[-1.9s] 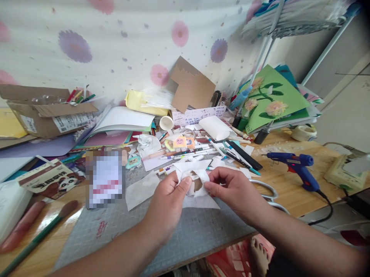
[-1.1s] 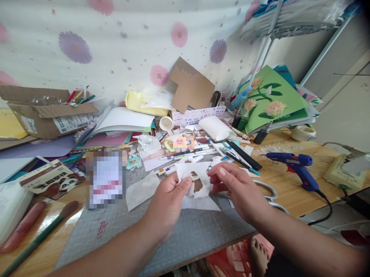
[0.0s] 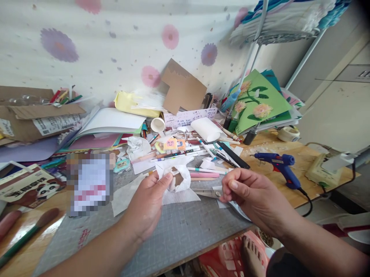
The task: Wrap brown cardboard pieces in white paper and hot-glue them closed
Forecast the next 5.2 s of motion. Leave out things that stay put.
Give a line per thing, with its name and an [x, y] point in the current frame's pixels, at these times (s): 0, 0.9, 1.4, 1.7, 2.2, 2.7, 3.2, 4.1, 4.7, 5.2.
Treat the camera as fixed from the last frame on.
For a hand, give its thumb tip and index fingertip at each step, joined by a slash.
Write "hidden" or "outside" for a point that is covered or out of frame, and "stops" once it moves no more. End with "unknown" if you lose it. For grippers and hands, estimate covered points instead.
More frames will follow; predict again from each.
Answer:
left hand: [174, 171]/[178, 166] [174, 170]/[177, 167] [174, 171]/[176, 171] [174, 171]/[176, 172] [173, 170]/[177, 169] [174, 171]/[176, 171] [173, 170]/[176, 168] [175, 171]/[176, 171] [176, 173]/[181, 168] [176, 178]/[181, 169]
right hand: [229, 181]/[229, 187] [231, 178]/[232, 187] [234, 173]/[240, 189] [230, 182]/[231, 191] [230, 180]/[228, 181] [228, 176]/[232, 175] [225, 182]/[227, 176] [236, 196]/[240, 192] [206, 184]/[207, 190] [188, 187]/[195, 190]

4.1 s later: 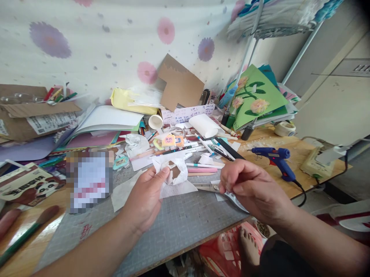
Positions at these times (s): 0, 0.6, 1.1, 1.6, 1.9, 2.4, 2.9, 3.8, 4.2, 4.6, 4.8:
brown cardboard piece wrapped in white paper: [175, 172] [178, 175] [180, 180] [183, 183] [184, 184] [185, 182] [184, 184] [184, 184] [184, 184] [183, 185] [182, 186]
blue hot glue gun: [278, 158] [278, 158] [278, 158] [278, 158] [278, 158] [278, 158] [270, 166] [247, 191] [242, 195] [237, 199] [232, 201]
left hand: [173, 167]/[174, 166] [174, 168]/[179, 163] [175, 173]/[179, 165] [180, 178]/[185, 176] [180, 175]/[188, 169] [180, 173]/[186, 173] [179, 174]/[186, 174] [178, 178]/[181, 188] [179, 180]/[178, 194] [180, 181]/[176, 196] [179, 182]/[177, 197]
right hand: [233, 188]/[236, 184] [204, 178]/[205, 184] [186, 182]/[193, 185] [185, 174]/[195, 182] [200, 164]/[197, 162] [285, 145]/[286, 148] unknown

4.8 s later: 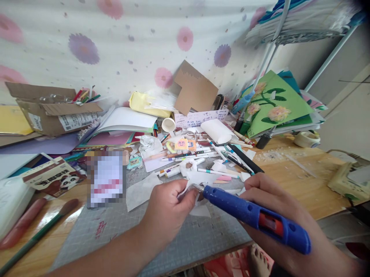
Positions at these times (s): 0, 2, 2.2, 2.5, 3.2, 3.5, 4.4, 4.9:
brown cardboard piece wrapped in white paper: [198, 192] [200, 193] [198, 192] [199, 193] [205, 201] [208, 205] [204, 200] [206, 203]
blue hot glue gun: [259, 216] [268, 213] [277, 221] [317, 154] [290, 183] stops
left hand: [195, 187]/[192, 203] [196, 183]/[199, 191] [196, 182]/[198, 190] [196, 181]/[199, 188] [202, 189]/[205, 196] [205, 193]/[209, 196] [201, 189]/[200, 195] [204, 191]/[205, 195]
right hand: [245, 222]/[243, 222] [263, 221]/[266, 220] [264, 227]/[260, 220] [296, 154]/[299, 160] [272, 169]/[264, 163] [226, 184]/[223, 186] [227, 213]/[215, 209] [217, 193]/[218, 202]

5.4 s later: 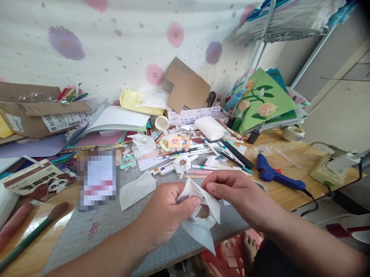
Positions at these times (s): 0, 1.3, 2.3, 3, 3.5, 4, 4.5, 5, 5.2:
brown cardboard piece wrapped in white paper: [202, 210] [203, 209] [194, 202] [191, 198] [187, 194] [178, 178] [183, 171] [192, 182] [193, 183]
blue hot glue gun: [272, 173] [272, 173] [272, 173] [272, 173] [272, 173] [271, 172] [270, 172] [302, 189] [285, 197]
left hand: [202, 198]/[203, 206] [199, 196]/[199, 205] [195, 187]/[195, 191] [193, 181]/[196, 177] [187, 177]/[189, 170] [175, 166]/[176, 159] [179, 173]/[177, 163] [190, 180]/[190, 172] [190, 183]/[191, 173]
right hand: [205, 187]/[206, 196] [204, 187]/[207, 195] [198, 189]/[202, 193] [202, 177]/[200, 188] [196, 199]/[205, 202] [237, 166]/[238, 176] [287, 176]/[273, 165] [265, 199]/[268, 200] [255, 206]/[250, 199]

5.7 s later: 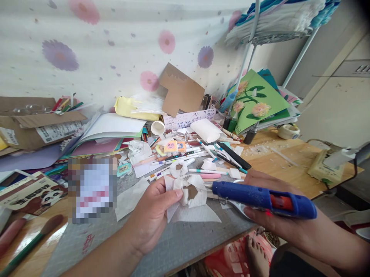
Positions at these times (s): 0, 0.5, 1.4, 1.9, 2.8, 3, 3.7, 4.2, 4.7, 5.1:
brown cardboard piece wrapped in white paper: [191, 192] [189, 190] [194, 197] [192, 196] [189, 195] [190, 195] [187, 191] [186, 190] [185, 188] [183, 186]
blue hot glue gun: [266, 199] [272, 199] [268, 210] [257, 215] [240, 224] [245, 230] [245, 231] [243, 223] [242, 229] [246, 230]
left hand: [186, 190]/[187, 182] [182, 187]/[181, 184] [188, 192]/[190, 186] [188, 193]/[190, 187] [184, 194]/[179, 198] [184, 192]/[180, 196] [182, 190]/[178, 191] [181, 188]/[176, 193] [180, 186]/[180, 180] [178, 184]/[178, 176]
right hand: [245, 206]/[250, 212] [252, 213]/[246, 201] [251, 217]/[251, 219] unknown

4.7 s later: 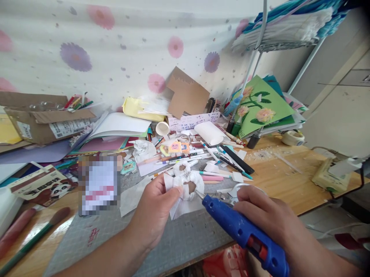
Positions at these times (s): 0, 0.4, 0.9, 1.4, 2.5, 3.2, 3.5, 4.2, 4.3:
brown cardboard piece wrapped in white paper: [189, 188] [187, 186] [188, 182] [185, 178] [183, 178] [182, 177] [182, 176] [181, 173] [178, 173]
blue hot glue gun: [245, 230] [249, 231] [280, 173] [246, 213] [228, 221] [230, 222] [241, 218] [284, 171] [288, 165]
left hand: [185, 186]/[184, 179] [183, 184]/[183, 176] [183, 179]/[184, 171] [179, 177]/[180, 171] [178, 177]/[179, 167] [178, 177]/[179, 167] [177, 177]/[179, 168] [175, 172]/[174, 162] [174, 171]/[172, 161]
right hand: [243, 234]/[236, 224] [244, 229]/[235, 218] [256, 183]/[252, 179] [234, 221]/[237, 220] [228, 224]/[222, 223] [229, 225]/[230, 228] [235, 224]/[229, 219] unknown

